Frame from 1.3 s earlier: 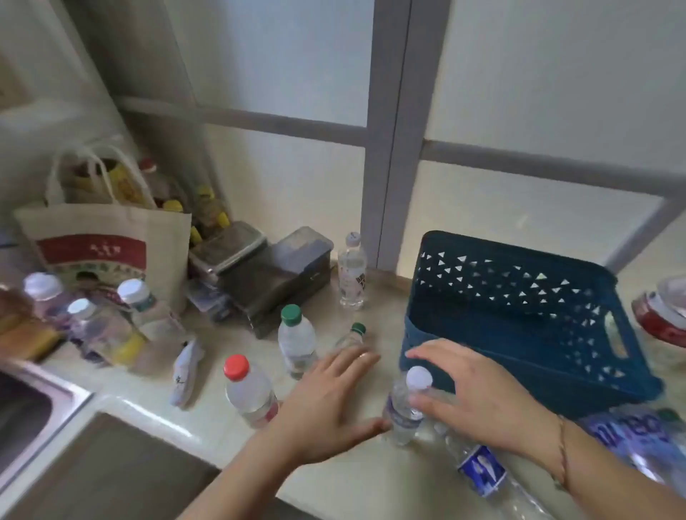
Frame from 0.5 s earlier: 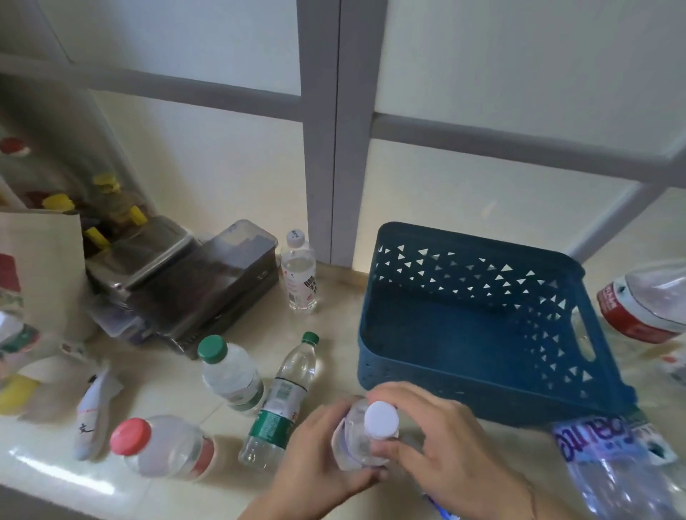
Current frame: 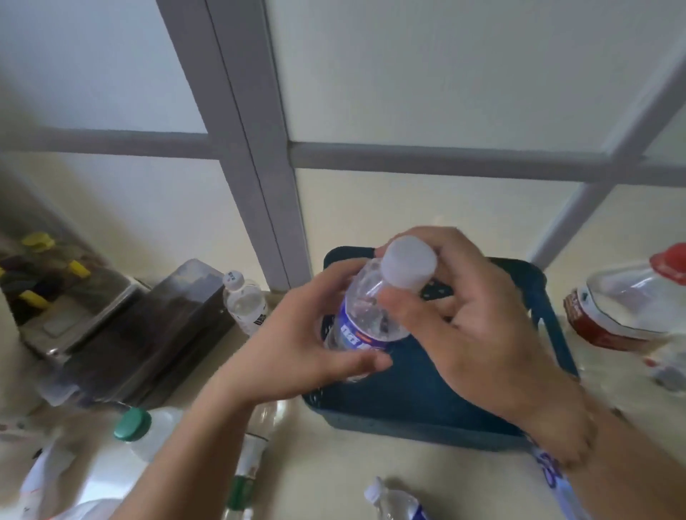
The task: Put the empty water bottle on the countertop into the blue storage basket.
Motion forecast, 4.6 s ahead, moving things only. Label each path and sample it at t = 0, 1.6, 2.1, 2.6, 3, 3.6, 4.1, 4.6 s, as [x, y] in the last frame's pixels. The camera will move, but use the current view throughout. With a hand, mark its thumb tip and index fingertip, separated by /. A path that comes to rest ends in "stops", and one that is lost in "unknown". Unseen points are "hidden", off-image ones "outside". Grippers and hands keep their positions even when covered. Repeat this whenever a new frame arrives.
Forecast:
small white-capped bottle with blue label: [372, 306] hidden hidden [339, 384] stops
large bottle with red cap and handle: [616, 309] [616, 313] outside [467, 246] [365, 287] [355, 293] stops
left hand: [390, 359]/[387, 266] [667, 338]/[605, 255] outside [455, 267]/[453, 154] [365, 301]/[352, 228] [344, 310]/[333, 237] [395, 401]/[395, 366] outside
right hand: [379, 285]/[381, 250] [649, 275]/[670, 245] outside [502, 135]/[527, 95] [347, 235]/[369, 211] [334, 250]/[359, 215] [494, 368]/[515, 307] outside

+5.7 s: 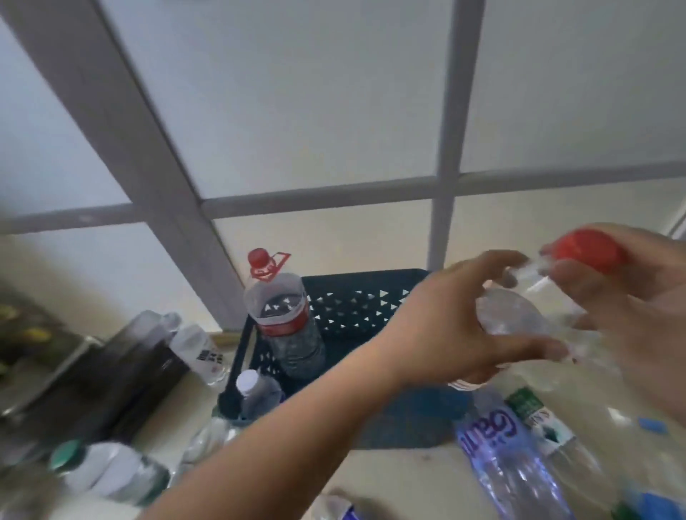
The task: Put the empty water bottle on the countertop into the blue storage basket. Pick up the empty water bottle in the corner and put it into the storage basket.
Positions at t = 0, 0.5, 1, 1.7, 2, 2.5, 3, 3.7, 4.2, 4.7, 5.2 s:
small red-capped bottle: [520, 311] [328, 306] [336, 316] [330, 319] stops
small red-capped bottle: hidden hidden hidden hidden outside outside outside [336, 294] [359, 302] [361, 310] [362, 317]
left hand: [555, 350]/[523, 259] [318, 323]/[317, 290] [311, 345]/[318, 312] outside outside/[395, 507] outside outside [317, 336]/[294, 264] [359, 312]/[366, 310] [354, 310]/[369, 313] [584, 459]/[608, 427]
right hand: [541, 254]/[547, 224] [305, 285]/[309, 289] [313, 302]/[322, 289] [585, 493]/[584, 464] outside/[456, 475] outside/[153, 510] outside [301, 238]/[308, 229] [347, 286]/[346, 274] [354, 301]/[363, 274] [609, 486]/[613, 473]

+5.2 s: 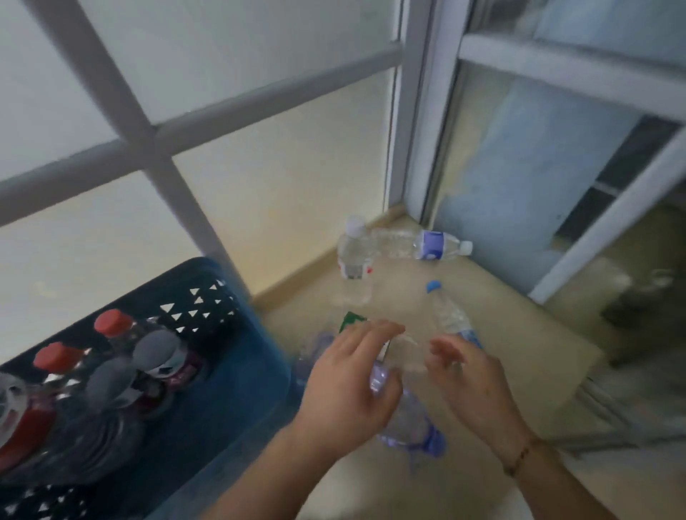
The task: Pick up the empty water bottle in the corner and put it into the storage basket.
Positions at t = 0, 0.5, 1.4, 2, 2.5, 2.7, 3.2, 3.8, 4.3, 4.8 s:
small white-capped bottle with blue label: outside outside outside outside outside outside [55, 513] [29, 481] [21, 486] [21, 486]
green-capped bottle with green and white label: [370, 335] [377, 343] [426, 251] [50, 514] outside outside outside outside outside outside
left hand: [395, 367]/[400, 326] [405, 370]/[420, 339] [419, 298]/[366, 237] outside/[26, 492] outside outside [6, 516]/outside outside outside outside
right hand: [424, 360]/[423, 348] [462, 363]/[464, 349] [467, 219]/[470, 175] outside outside outside outside outside outside outside

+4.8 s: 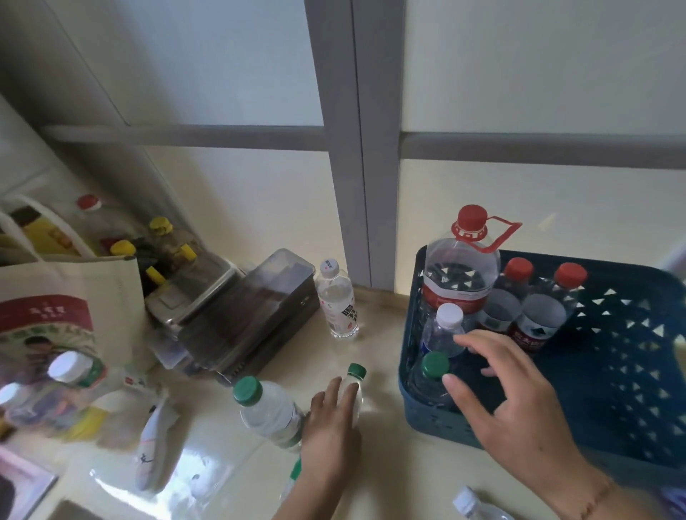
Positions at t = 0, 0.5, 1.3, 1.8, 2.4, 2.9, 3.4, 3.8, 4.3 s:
green-capped bottle with green and white label: [334, 423] [409, 427] [599, 342] [498, 382] [492, 391] stops
left hand: [352, 434]/[357, 382] [429, 449]/[401, 403] [584, 400]/[565, 282] [520, 412]/[521, 328] [506, 433]/[509, 358] outside outside outside outside
right hand: [451, 375]/[452, 337] [391, 417]/[384, 348] [651, 308]/[643, 290] [480, 383]/[491, 362] [508, 416]/[495, 364] outside outside outside outside

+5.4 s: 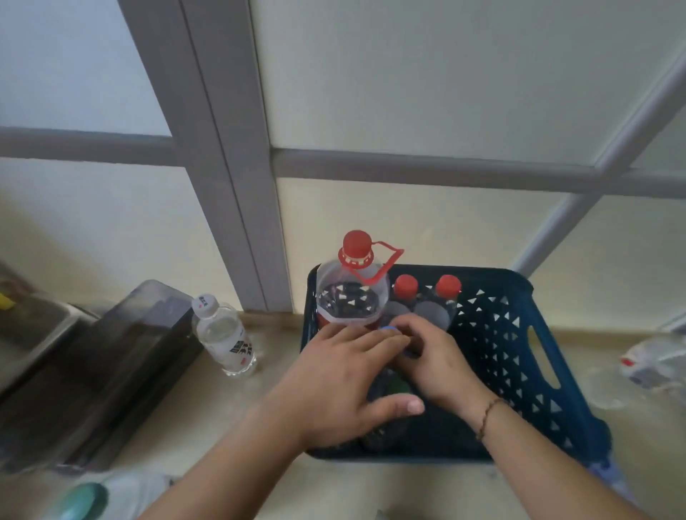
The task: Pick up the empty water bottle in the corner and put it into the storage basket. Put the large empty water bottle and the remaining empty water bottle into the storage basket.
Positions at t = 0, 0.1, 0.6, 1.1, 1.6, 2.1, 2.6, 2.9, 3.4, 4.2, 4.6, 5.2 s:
blue-capped bottle with light blue label: [392, 341] [392, 344] [388, 362] stops
white-capped bottle with blue label: outside outside outside outside outside [469, 335] [421, 350] [422, 355] [431, 365] stops
large purple bottle with handle: [613, 480] [613, 480] [613, 480] [613, 480] [613, 480] [613, 480] [613, 480] [613, 480] [613, 480] [607, 508] outside outside
left hand: [421, 399]/[406, 336] [421, 402]/[404, 342] outside outside outside/[502, 487] [493, 364]/[475, 303] [433, 357]/[433, 334] [434, 358]/[438, 317] outside outside/[655, 509] outside outside
right hand: [384, 355]/[382, 338] [385, 360]/[384, 337] outside outside/[446, 515] outside [493, 313]/[513, 284] [428, 341]/[434, 330] [423, 344]/[431, 325] [681, 458]/[667, 438] outside outside outside

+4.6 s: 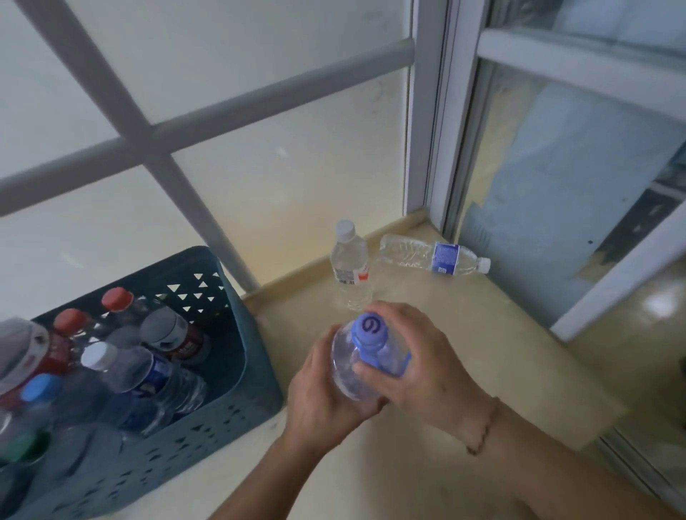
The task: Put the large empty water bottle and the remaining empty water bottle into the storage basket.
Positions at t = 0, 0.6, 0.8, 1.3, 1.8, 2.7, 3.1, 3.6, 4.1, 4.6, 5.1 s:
large purple bottle with handle: [368, 359] [272, 375] outside [102, 354] [194, 370] [210, 371] stops
white-capped bottle with white and red label: [350, 268] [350, 268] [350, 268] [350, 268] [350, 268] [352, 256] [359, 260] [228, 161] [161, 315] [198, 307] [176, 288]
left hand: [389, 397]/[354, 328] [362, 383]/[275, 317] [219, 361]/[94, 224] [156, 377]/[89, 292] [196, 397]/[191, 333] [326, 327]/[301, 275] [375, 270]/[340, 244] [188, 231]/[108, 150] [98, 359]/[109, 320] [94, 357]/[115, 328] [105, 329]/[102, 285]
right hand: [358, 365]/[364, 312] [269, 421]/[256, 309] outside [86, 357]/[54, 275] [165, 398]/[149, 337] [331, 250]/[341, 213] [341, 247]/[334, 224] unknown

